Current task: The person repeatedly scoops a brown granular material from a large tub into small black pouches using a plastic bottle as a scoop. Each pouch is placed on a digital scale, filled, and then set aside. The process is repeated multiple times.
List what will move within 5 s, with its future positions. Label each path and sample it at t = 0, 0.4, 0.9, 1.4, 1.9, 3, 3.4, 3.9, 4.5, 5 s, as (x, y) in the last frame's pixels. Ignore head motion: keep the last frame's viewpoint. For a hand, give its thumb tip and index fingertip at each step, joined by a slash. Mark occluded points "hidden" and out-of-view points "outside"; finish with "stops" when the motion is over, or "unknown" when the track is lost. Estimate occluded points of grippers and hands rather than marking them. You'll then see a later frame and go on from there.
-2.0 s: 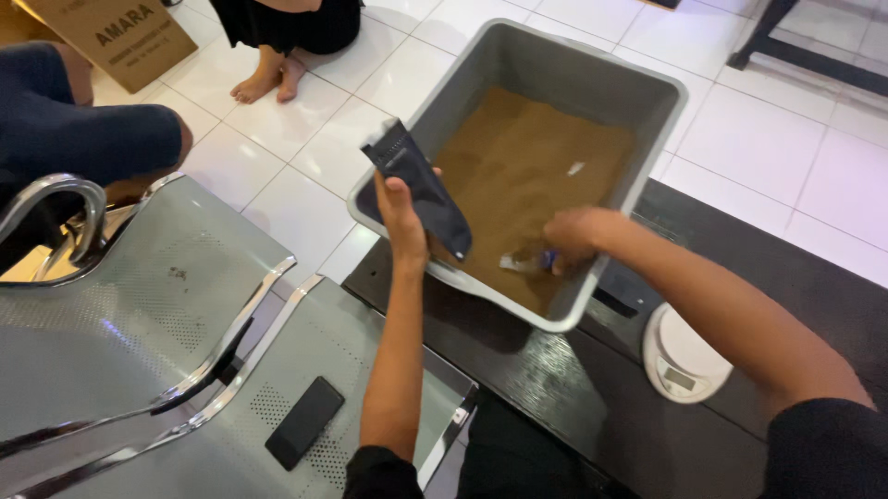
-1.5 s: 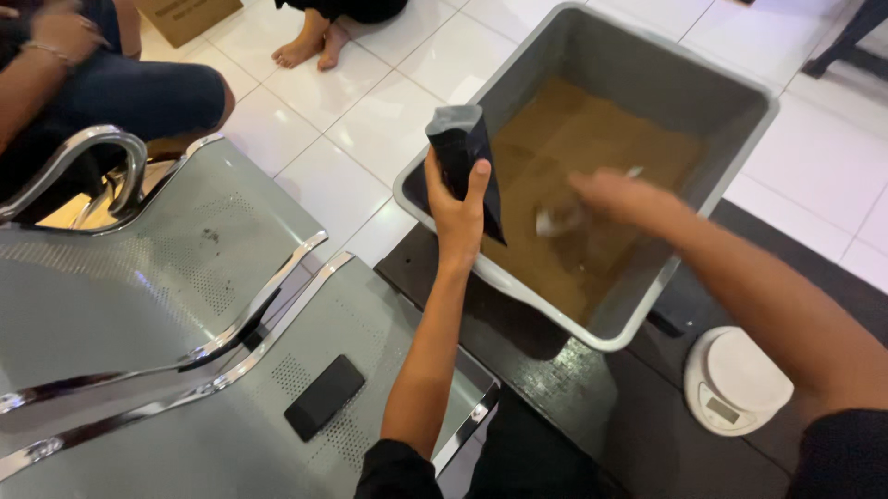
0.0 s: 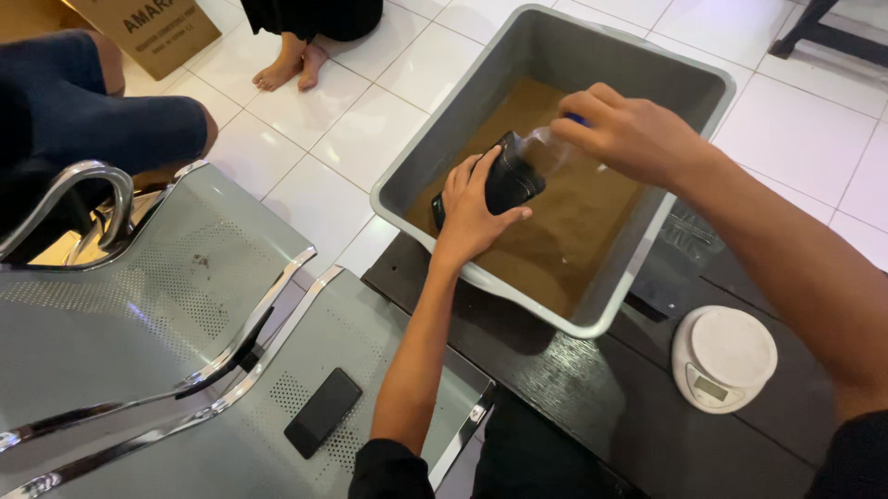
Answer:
black stand-up pouch: (505, 175) (489, 161) (481, 162) (522, 182) (505, 173) (516, 178) (510, 179) (481, 161) (503, 166) (518, 180)
cut plastic bottle scoop with blue cap: (549, 141) (577, 151) (536, 214) (613, 138) (599, 106) (617, 122) (547, 135) (569, 135) (592, 136) (554, 139)
left hand: (527, 210)/(501, 149) (512, 186)/(471, 135) (511, 186)/(458, 136) (534, 222)/(518, 156) (526, 196)/(494, 141) (533, 208)/(507, 151) (529, 207)/(501, 153) (508, 178)/(457, 134) (521, 188)/(488, 140) (540, 209)/(513, 151)
right hand: (615, 138)/(564, 127) (611, 146)/(582, 131) (548, 230)/(531, 208) (636, 155)/(636, 118) (626, 110)/(617, 85) (640, 140)/(642, 105) (599, 128)/(565, 122) (525, 184)/(509, 170) (606, 149)/(602, 121) (611, 121)/(571, 134)

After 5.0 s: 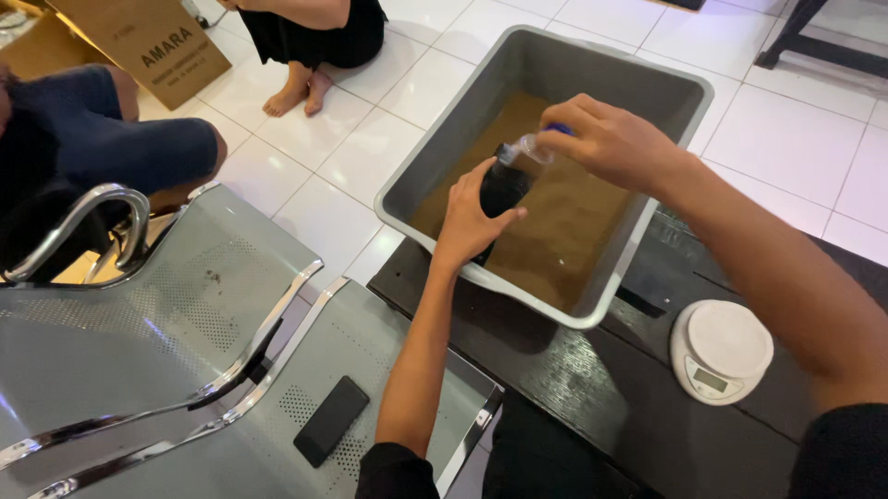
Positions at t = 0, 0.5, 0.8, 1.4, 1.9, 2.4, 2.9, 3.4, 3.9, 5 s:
black stand-up pouch: (502, 186) (495, 175) (573, 158) (791, 299) (758, 325) (747, 328) (747, 328) (756, 280) (487, 183) (465, 171)
cut plastic bottle scoop with blue cap: (534, 147) (554, 256) (554, 256) (554, 256) (554, 256) (554, 256) (554, 256) (554, 256) (554, 256) hidden
left hand: (522, 212)/(496, 160) (526, 192)/(472, 138) (626, 187)/(541, 120) (761, 294)/(773, 283) (708, 304)/(713, 279) (668, 307)/(676, 309) (715, 330)/(702, 293) (721, 285)/(719, 269) (543, 210)/(479, 172) (492, 192)/(438, 166)
right hand: (584, 128)/(547, 141) (551, 233)/(560, 205) (577, 224)/(586, 214) (817, 336)/(821, 330) (798, 351)/(810, 344) (822, 368)/(812, 363) (785, 364)/(796, 353) (788, 306)/(798, 311) (533, 245)/(538, 236) (499, 219)/(492, 203)

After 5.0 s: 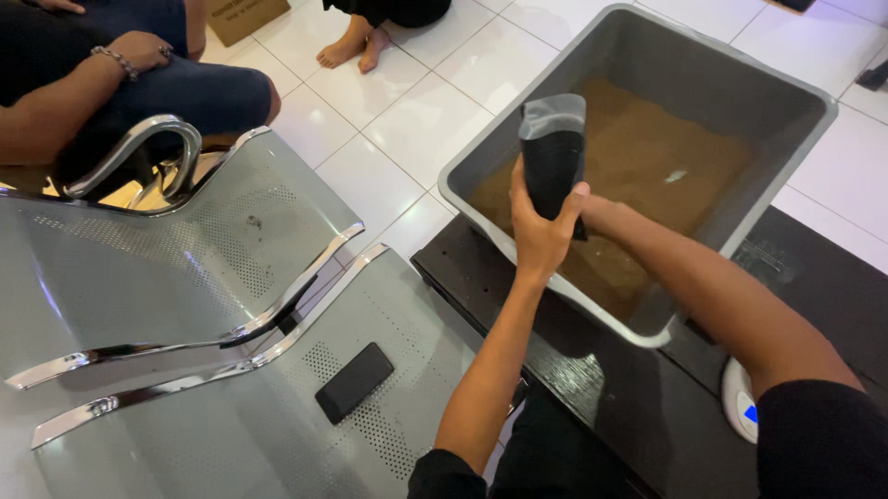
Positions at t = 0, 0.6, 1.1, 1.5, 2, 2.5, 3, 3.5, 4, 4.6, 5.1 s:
black stand-up pouch: (554, 157) (610, 174) (621, 181) (613, 175) (626, 165) (680, 172) outside (845, 387) stops
cut plastic bottle scoop with blue cap: hidden (706, 140) (683, 132) (685, 174) (630, 269) stops
left hand: (585, 185)/(525, 147) (612, 211)/(584, 157) (619, 219)/(591, 164) (621, 216)/(583, 162) (637, 205)/(597, 152) (674, 195)/(654, 151) (876, 276)/outside (800, 344)/(813, 320) (754, 343)/(761, 330) (766, 351)/(776, 337) (826, 412)/(816, 329)
right hand: (559, 210)/(554, 192) (727, 162)/(727, 138) (718, 144)/(707, 113) (694, 194)/(702, 166) (628, 214)/(631, 204) (707, 184)/(708, 185) outside outside outside (884, 432)/outside (864, 435)/outside

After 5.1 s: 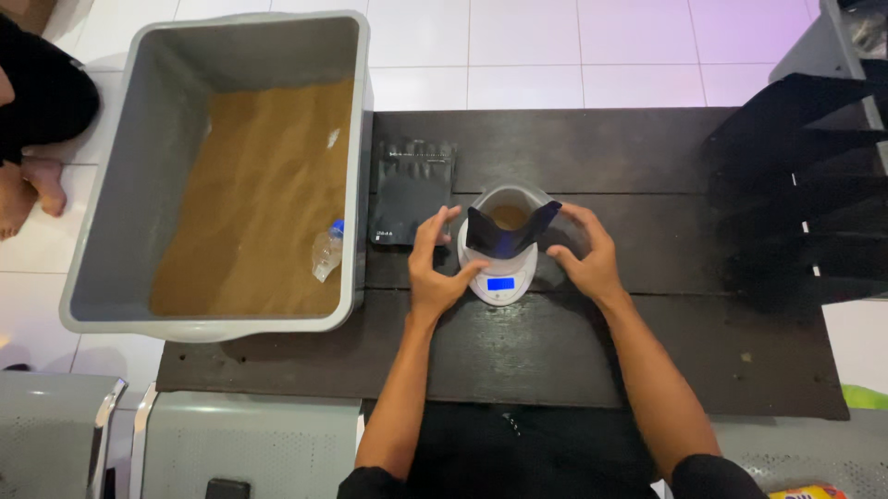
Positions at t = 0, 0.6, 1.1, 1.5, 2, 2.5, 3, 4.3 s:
left hand: (493, 261)/(443, 206) (513, 235)/(497, 216) (511, 236)/(501, 214) (510, 228)/(501, 214) (524, 217)/(518, 213) (517, 218)/(512, 215) (507, 211)/(509, 201) (513, 259)/(505, 224)
right hand: (544, 247)/(559, 207) (525, 223)/(544, 176) (515, 232)/(526, 197) (521, 226)/(529, 220) (518, 216)/(525, 209) (515, 215)/(525, 211) (531, 204)/(539, 199) (523, 250)/(528, 211)

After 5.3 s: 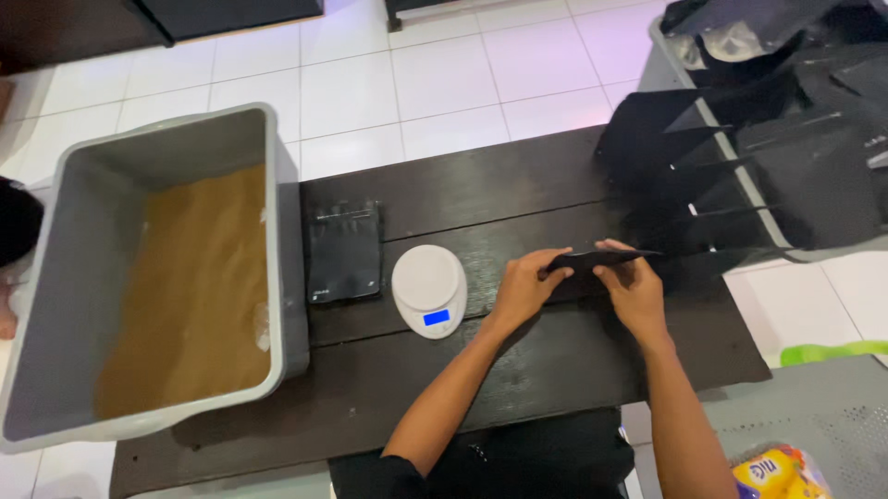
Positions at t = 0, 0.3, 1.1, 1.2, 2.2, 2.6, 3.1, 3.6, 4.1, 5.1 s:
black stand-up pouch: (344, 251) (344, 251) (328, 244) (331, 243) (419, 242) (436, 216) (444, 214) (405, 259) (356, 232) (460, 257)
left hand: (568, 271)/(571, 249) (566, 279)/(564, 241) (328, 315)/(327, 298) (329, 314)/(327, 297) (357, 249)/(341, 228) (482, 257)/(457, 225) (473, 255)/(470, 253) (405, 284)/(399, 291) (394, 291)/(388, 279) (368, 251)/(369, 249)
right hand: (595, 268)/(606, 245) (590, 316)/(629, 284) (345, 295)/(334, 275) (348, 296)/(339, 274) (469, 233)/(469, 232) (468, 271)/(465, 238) (478, 267)/(478, 236) (443, 232)/(425, 226) (430, 278)/(404, 266) (486, 282)/(487, 274)

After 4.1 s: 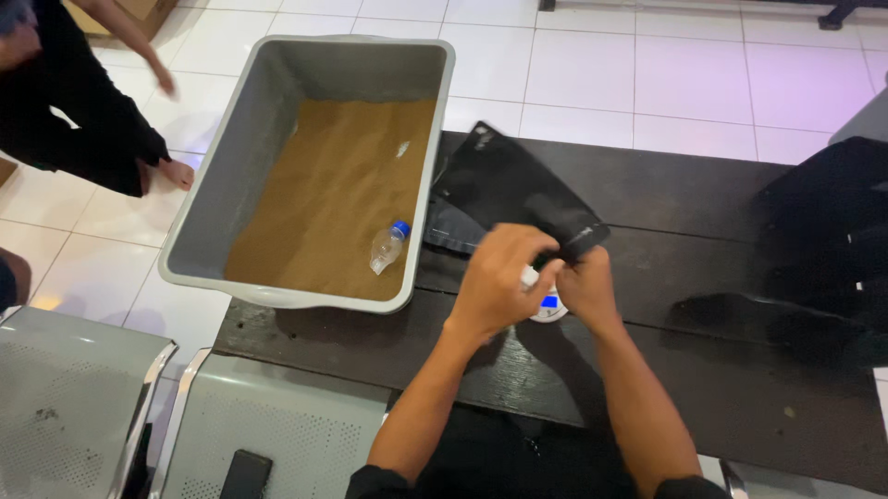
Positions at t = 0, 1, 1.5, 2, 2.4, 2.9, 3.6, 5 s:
cut plastic bottle scoop with blue cap: (388, 247) (388, 247) (388, 247) (388, 247) (388, 247) (368, 217) hidden (392, 150)
black stand-up pouch: (519, 191) (621, 249) (617, 253) (518, 203) (249, 184) (204, 206) (200, 199) (268, 183)
left hand: (563, 258)/(559, 245) (537, 212)/(540, 211) (517, 221)/(525, 219) (513, 237)/(515, 162) (289, 186)/(207, 150) (232, 189)/(174, 193) (237, 206)/(174, 188) (308, 198)/(237, 163)
right hand: (563, 260)/(542, 240) (624, 284)/(629, 276) (640, 267)/(649, 266) (564, 205)/(532, 212) (382, 200)/(367, 196) (384, 213)/(383, 198) (342, 227)/(334, 225) (409, 140)/(391, 131)

